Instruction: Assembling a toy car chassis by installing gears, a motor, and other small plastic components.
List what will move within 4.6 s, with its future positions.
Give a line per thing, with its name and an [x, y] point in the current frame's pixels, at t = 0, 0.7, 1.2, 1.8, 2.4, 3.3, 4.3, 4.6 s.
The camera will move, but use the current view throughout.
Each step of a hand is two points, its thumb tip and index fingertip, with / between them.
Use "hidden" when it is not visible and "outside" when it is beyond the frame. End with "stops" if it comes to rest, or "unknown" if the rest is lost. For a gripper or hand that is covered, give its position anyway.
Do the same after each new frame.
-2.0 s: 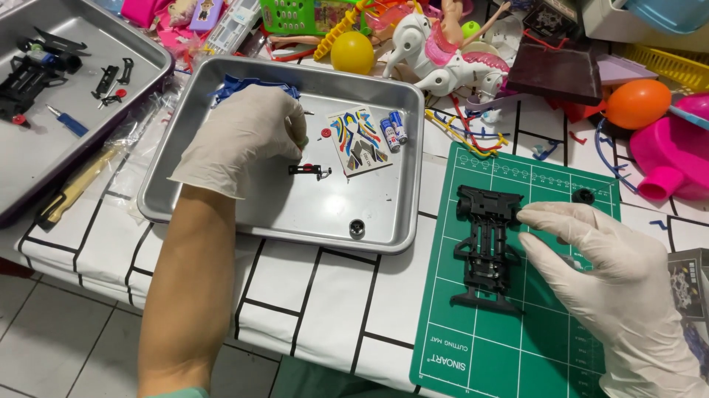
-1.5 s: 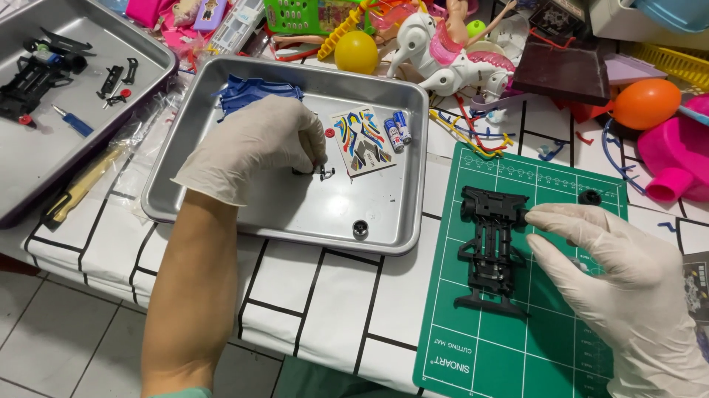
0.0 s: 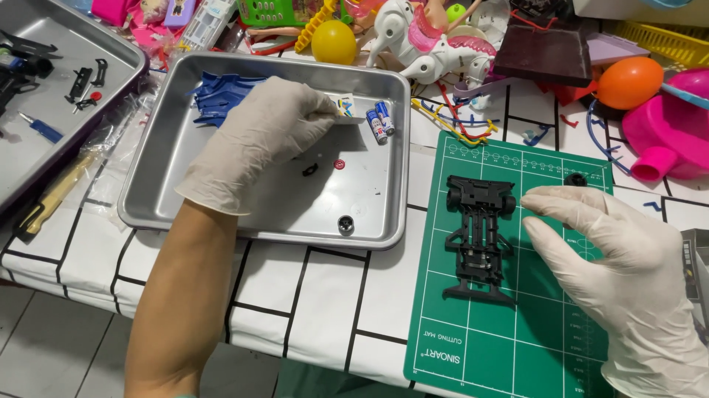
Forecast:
blue toy car body shell: [230, 97] [230, 97] [249, 91] [242, 92] [257, 92] [249, 98] stops
small silver and blue motor: [553, 247] [553, 247] [553, 247] [553, 247] [553, 247] [553, 247] [549, 243] [513, 246]
colorful sticker sheet: [345, 108] [343, 132] stops
left hand: [328, 121]/[336, 117] [326, 100]/[325, 91] [247, 127]/[269, 94] [223, 103]/[244, 84] [236, 97]/[249, 85] [372, 121]/[386, 115] [405, 134]/[382, 146] [409, 149]/[383, 162]
right hand: [526, 220]/[528, 202] [538, 212]/[542, 194] [538, 214]/[540, 193] [542, 213]/[540, 192] [564, 201]/[567, 181] [584, 244]/[576, 213] [545, 255]/[539, 238] [507, 263]/[502, 242]

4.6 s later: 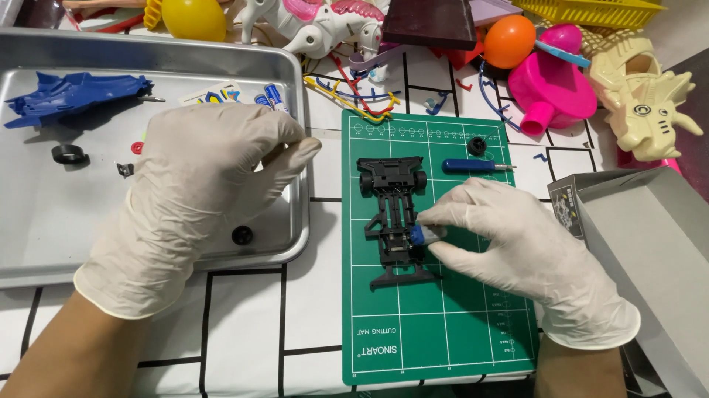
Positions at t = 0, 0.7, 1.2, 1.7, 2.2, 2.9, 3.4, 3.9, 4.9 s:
small silver and blue motor: [427, 233] [403, 238] [408, 241] hidden hidden hidden hidden hidden hidden
left hand: [307, 138]/[279, 157] [359, 221]/[361, 223] [385, 228]/[397, 220] [379, 236]/[373, 243] [379, 234]/[372, 244] [374, 232]/[370, 248] [396, 239]/[371, 245] [383, 234]/[378, 245] [389, 235]/[370, 246]
right hand: [428, 243]/[420, 222] [404, 244]/[401, 225] [406, 248]/[400, 230] [404, 252]/[399, 226] [407, 252]/[396, 228] [394, 251]/[397, 235] [399, 249]/[398, 237] [405, 243]/[399, 229] [406, 243]/[398, 234]

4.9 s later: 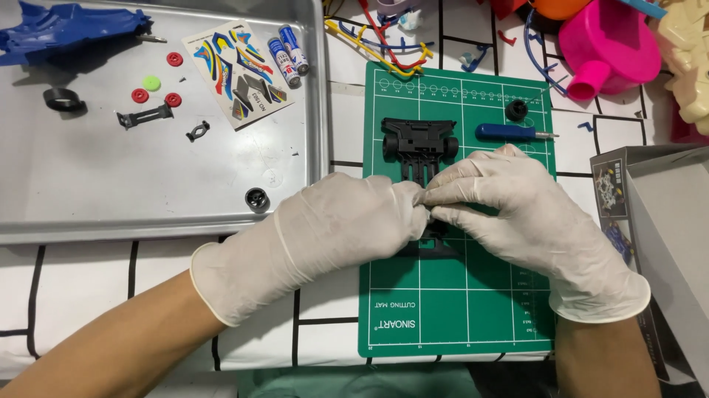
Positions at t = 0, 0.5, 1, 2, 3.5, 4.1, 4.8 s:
left hand: [413, 205]/[392, 217] [412, 186]/[390, 203] [414, 203]/[400, 214] [427, 212]/[419, 206] [401, 208]/[385, 209] [418, 208]/[391, 205] [403, 191]/[413, 193]
right hand: [432, 215]/[423, 205] [437, 214]/[435, 204] [434, 217]/[435, 207] [449, 192]/[450, 186] [424, 217]/[429, 212] [425, 220]/[429, 207] [438, 203]/[430, 202]

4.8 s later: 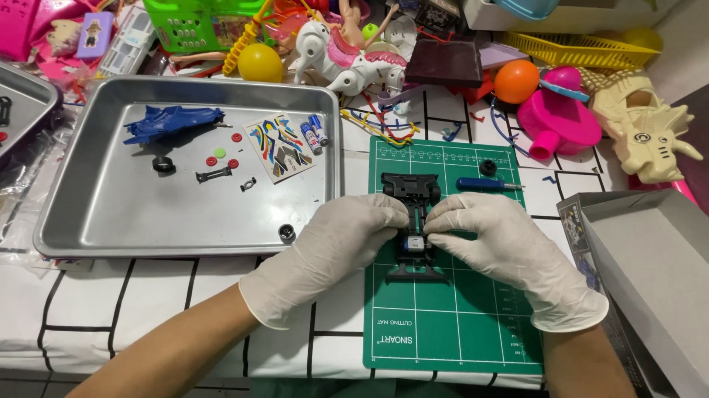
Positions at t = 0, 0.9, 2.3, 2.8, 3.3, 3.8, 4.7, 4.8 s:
small light green gear: [219, 153] [219, 152] hidden [415, 236] [410, 228] [408, 232] [415, 232] hidden
black wheel with metal axle: [487, 167] [487, 167] [492, 168] [439, 233] [441, 230] [433, 234] hidden hidden
left hand: [401, 228]/[409, 229] [217, 158]/[217, 143] [370, 181]/[397, 189] [415, 240]/[418, 223] [405, 229]/[419, 217] [402, 234]/[416, 224] [412, 239]/[416, 223] [414, 240]/[421, 221]
right hand: [429, 237]/[422, 236] [449, 207]/[452, 203] [499, 153]/[486, 152] [455, 239]/[441, 230] [457, 236]/[448, 228] [450, 243]/[438, 232] [445, 239]/[432, 233] [443, 240]/[432, 230]

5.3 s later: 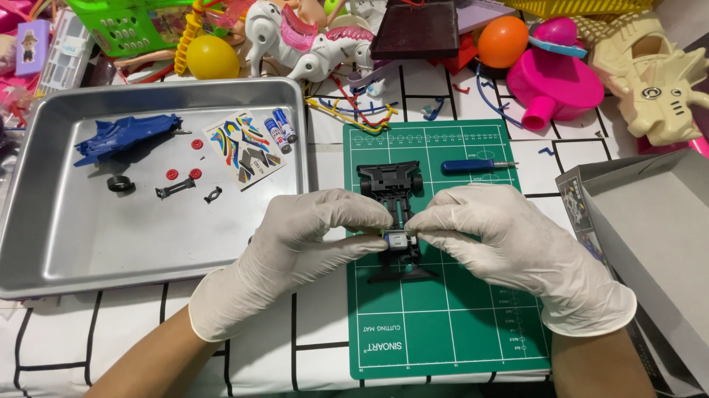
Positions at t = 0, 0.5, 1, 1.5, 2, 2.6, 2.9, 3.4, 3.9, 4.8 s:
black wheel with metal axle: hidden hidden hidden [403, 229] [423, 233] [440, 247] [438, 248] stops
left hand: [383, 246]/[382, 225] [384, 247]/[383, 230] [379, 241]/[380, 232] [379, 237]/[381, 222] [392, 248]/[411, 235] [408, 246]/[389, 254] [416, 243]/[401, 255] [425, 247]/[418, 245] [429, 260]/[420, 239] [415, 265]/[418, 244]
right hand: [421, 240]/[408, 230] [421, 238]/[408, 230] [421, 238]/[403, 230] [422, 231]/[404, 221] [454, 234]/[429, 228] [465, 243]/[445, 232] [463, 245]/[440, 234] [466, 244]/[441, 235] [471, 243]/[445, 235] [461, 235]/[440, 237]

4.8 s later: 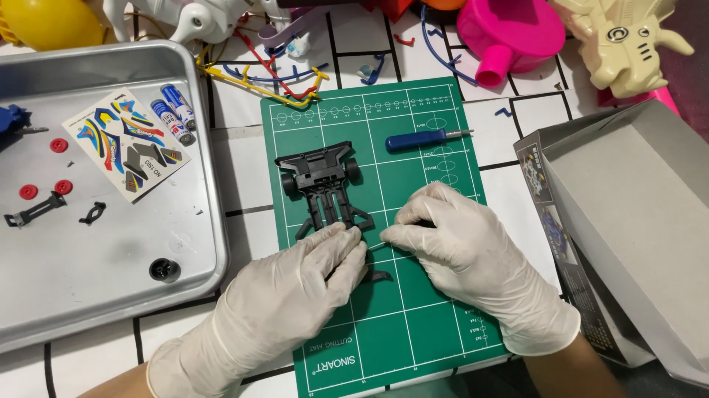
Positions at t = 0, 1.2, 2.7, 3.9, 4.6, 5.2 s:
left hand: [359, 269]/[359, 245] [352, 271]/[366, 240] [354, 263]/[356, 251] [348, 263]/[348, 226] [346, 261]/[347, 238] [344, 264]/[346, 234]
right hand: [409, 227]/[385, 233] [409, 222]/[378, 234] [407, 228]/[377, 234] [408, 249]/[390, 228] [422, 229]/[388, 234] [411, 238]/[384, 238]

